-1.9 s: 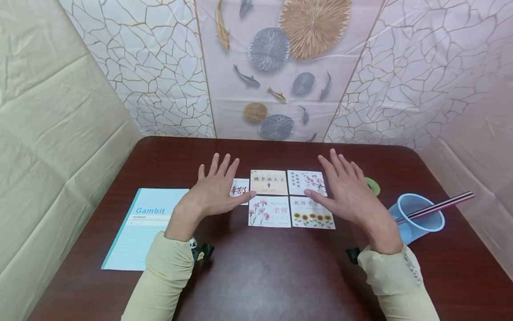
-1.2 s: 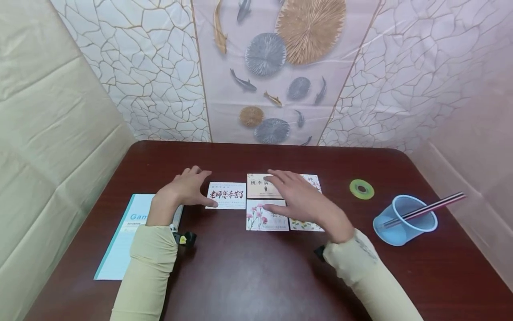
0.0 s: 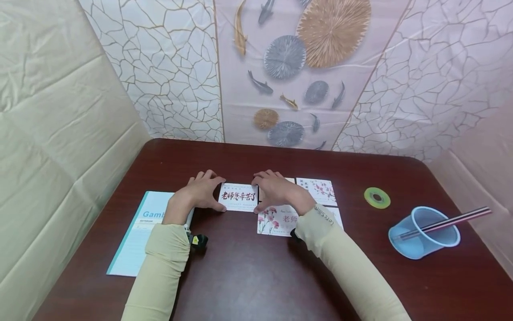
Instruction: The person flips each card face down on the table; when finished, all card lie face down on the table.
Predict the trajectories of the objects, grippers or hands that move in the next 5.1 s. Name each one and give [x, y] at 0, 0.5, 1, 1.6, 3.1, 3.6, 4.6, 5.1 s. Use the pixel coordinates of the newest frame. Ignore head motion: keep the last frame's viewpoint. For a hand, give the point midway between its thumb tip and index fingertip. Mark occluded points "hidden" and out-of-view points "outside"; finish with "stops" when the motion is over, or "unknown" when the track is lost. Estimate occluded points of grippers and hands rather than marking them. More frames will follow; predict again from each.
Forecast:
white card with red calligraphy: [240, 197] [238, 198] [237, 199] [236, 195] [237, 178] [232, 189] [231, 202] [232, 202]
left hand: [232, 193] [233, 197] [233, 199] [236, 194] [242, 170] [228, 183] [223, 202] [225, 201]
right hand: [258, 198] [257, 198] [258, 197] [257, 196] [250, 191] [257, 195] [255, 201] [255, 202]

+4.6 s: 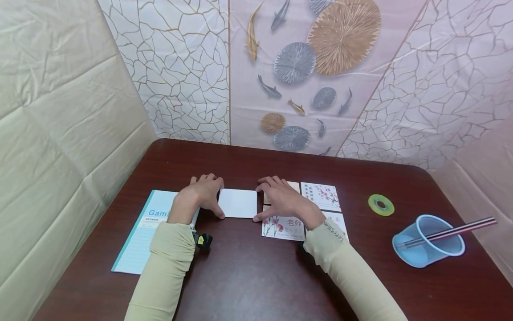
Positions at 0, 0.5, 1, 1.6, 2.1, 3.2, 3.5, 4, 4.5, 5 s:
cream card with dark characters: [292, 186] [292, 186] [292, 186] [292, 186] [292, 186] [287, 186] [289, 183] [294, 179] [303, 176] [300, 178]
left hand: [229, 203] [231, 202] [234, 197] [255, 192] [270, 184] [277, 186] [277, 183] stops
right hand: [261, 204] [260, 204] [266, 195] [298, 188] [299, 191] [300, 190] [302, 190] [303, 188] [309, 186] unknown

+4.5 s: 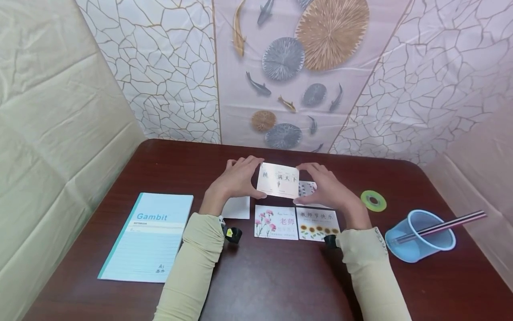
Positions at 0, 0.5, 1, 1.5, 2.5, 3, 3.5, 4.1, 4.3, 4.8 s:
cream card with dark characters: [278, 180] [276, 182] [273, 185] [274, 185] [271, 173] [275, 176] [275, 178] [271, 190] stops
left hand: [270, 177] [272, 180] [280, 186] [284, 187] [287, 165] [284, 163] [267, 173] [261, 187] stops

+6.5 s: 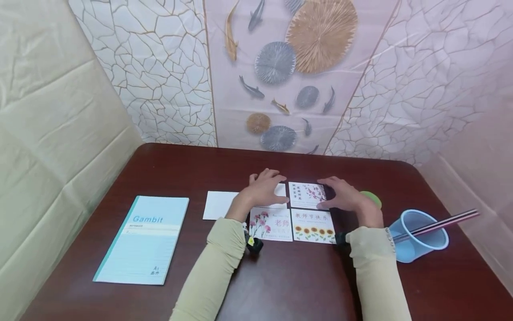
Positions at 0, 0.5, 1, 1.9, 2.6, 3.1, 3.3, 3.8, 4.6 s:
white card with plum blossoms: [308, 195] [312, 196] [314, 192] [313, 189] [302, 186] [301, 186] [300, 186] [309, 177] [310, 193]
left hand: [291, 187] [295, 186] [303, 186] [301, 187] [304, 187] [308, 187] [309, 186] [311, 171] [298, 190]
right hand: [322, 193] [322, 195] [323, 193] [323, 192] [313, 188] [313, 188] [311, 187] [313, 187] [323, 194]

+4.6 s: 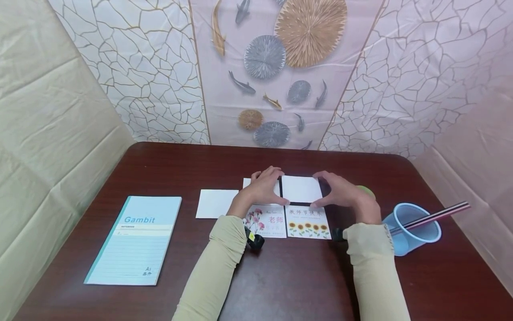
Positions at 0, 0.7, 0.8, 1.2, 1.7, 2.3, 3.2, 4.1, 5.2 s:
card with sunflowers: [308, 222] [308, 222] [308, 222] [308, 222] [308, 222] [308, 222] [310, 225] [301, 205] [297, 198]
right hand: [316, 190] [315, 189] [315, 188] [315, 189] [316, 189] [323, 218] [324, 221] [314, 207] [310, 201]

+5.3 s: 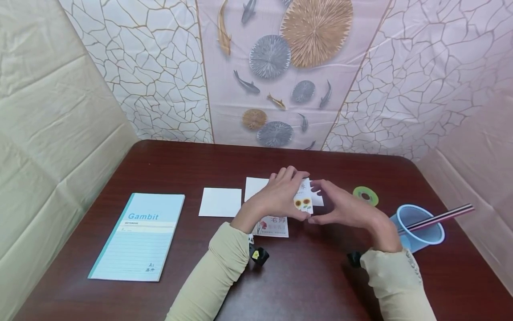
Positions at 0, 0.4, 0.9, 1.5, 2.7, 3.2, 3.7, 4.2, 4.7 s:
card with sunflowers: [303, 196] [309, 196] [307, 207] [309, 219] [295, 217] stops
card with pink carnations: [270, 225] [270, 225] [270, 225] [270, 225] [270, 225] [263, 215] [264, 216] [264, 214] [264, 208]
left hand: [312, 195] [313, 186] [295, 204] [294, 222] [286, 212] [255, 216] [255, 215] [257, 215] [263, 208]
right hand: [312, 201] [313, 203] [325, 208] [324, 218] [316, 211] [285, 217] [286, 217] [287, 217] [286, 212]

